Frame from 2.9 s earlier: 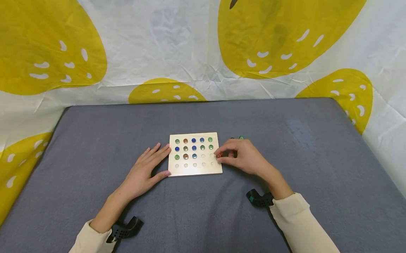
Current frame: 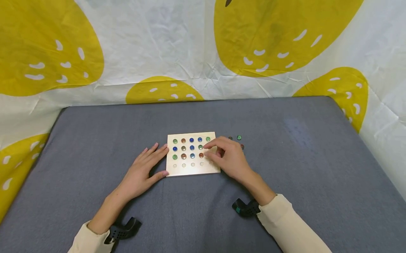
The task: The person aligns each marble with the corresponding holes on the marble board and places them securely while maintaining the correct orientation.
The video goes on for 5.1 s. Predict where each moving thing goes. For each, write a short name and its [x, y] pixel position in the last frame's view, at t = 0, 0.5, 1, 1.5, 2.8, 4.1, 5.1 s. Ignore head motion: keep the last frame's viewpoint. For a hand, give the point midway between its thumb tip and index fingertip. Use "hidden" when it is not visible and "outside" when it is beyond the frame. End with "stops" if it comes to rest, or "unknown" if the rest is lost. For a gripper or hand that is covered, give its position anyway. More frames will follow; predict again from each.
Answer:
green glass marble: [235, 148] [235, 148] [235, 148] [234, 146] [229, 144] [210, 154] [208, 153]
right hand: [209, 152] [230, 140] [240, 144] [239, 148] [232, 145] [213, 156] [233, 148]

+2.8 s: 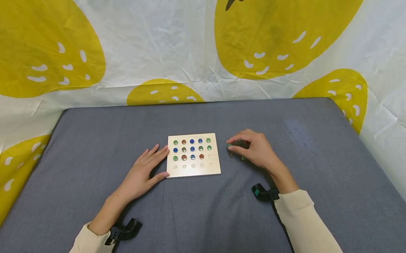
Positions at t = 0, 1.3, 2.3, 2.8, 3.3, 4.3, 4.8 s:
green glass marble: [229, 145] [210, 155] stops
right hand: [233, 147] [214, 157] [234, 149] [246, 155] [247, 158] stops

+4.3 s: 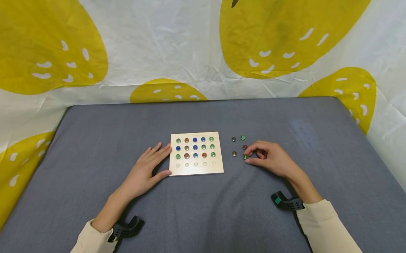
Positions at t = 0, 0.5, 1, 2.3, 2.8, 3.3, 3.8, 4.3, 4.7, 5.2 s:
yellow-green glass marble: [246, 157] [244, 157] [244, 158] [207, 161] [188, 162] [180, 164] stops
right hand: [251, 159] [249, 159] [248, 160] [211, 165] [190, 165] [181, 166] stops

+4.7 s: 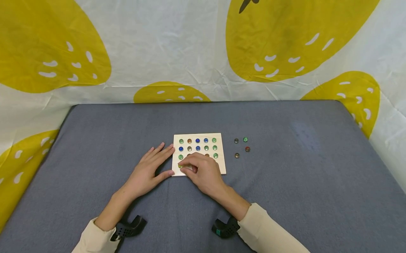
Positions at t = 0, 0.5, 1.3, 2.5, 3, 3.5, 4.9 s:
gray glass marble: [236, 141] [236, 141] [236, 141] [236, 141] [237, 140] [236, 140] [223, 140]
right hand: [183, 167] [184, 168] [222, 142] [242, 139] [241, 140] [240, 141] [226, 141]

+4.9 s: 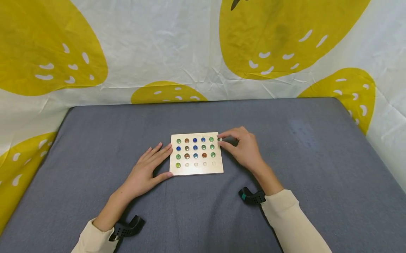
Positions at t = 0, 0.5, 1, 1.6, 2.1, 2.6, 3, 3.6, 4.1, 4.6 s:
gray glass marble: [219, 139] [210, 144] [201, 151] [190, 162] [188, 164] stops
right hand: [222, 140] [213, 146] [203, 153] [192, 164] [191, 166] [190, 166] [190, 166] [191, 166] [191, 165] [204, 155]

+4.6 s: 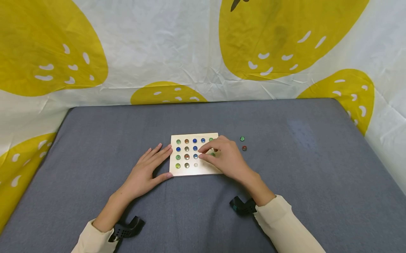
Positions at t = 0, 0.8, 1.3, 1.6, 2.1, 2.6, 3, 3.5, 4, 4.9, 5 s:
amber glass marble: [234, 154] [234, 154] [234, 154] [234, 154] [234, 153] [234, 153] [233, 154] [232, 152] [227, 150] [205, 155] [203, 156]
right hand: [204, 155] [233, 141] [241, 146] [238, 151] [238, 154] [238, 155] [237, 156] [236, 154] [231, 152] [209, 156] [207, 158]

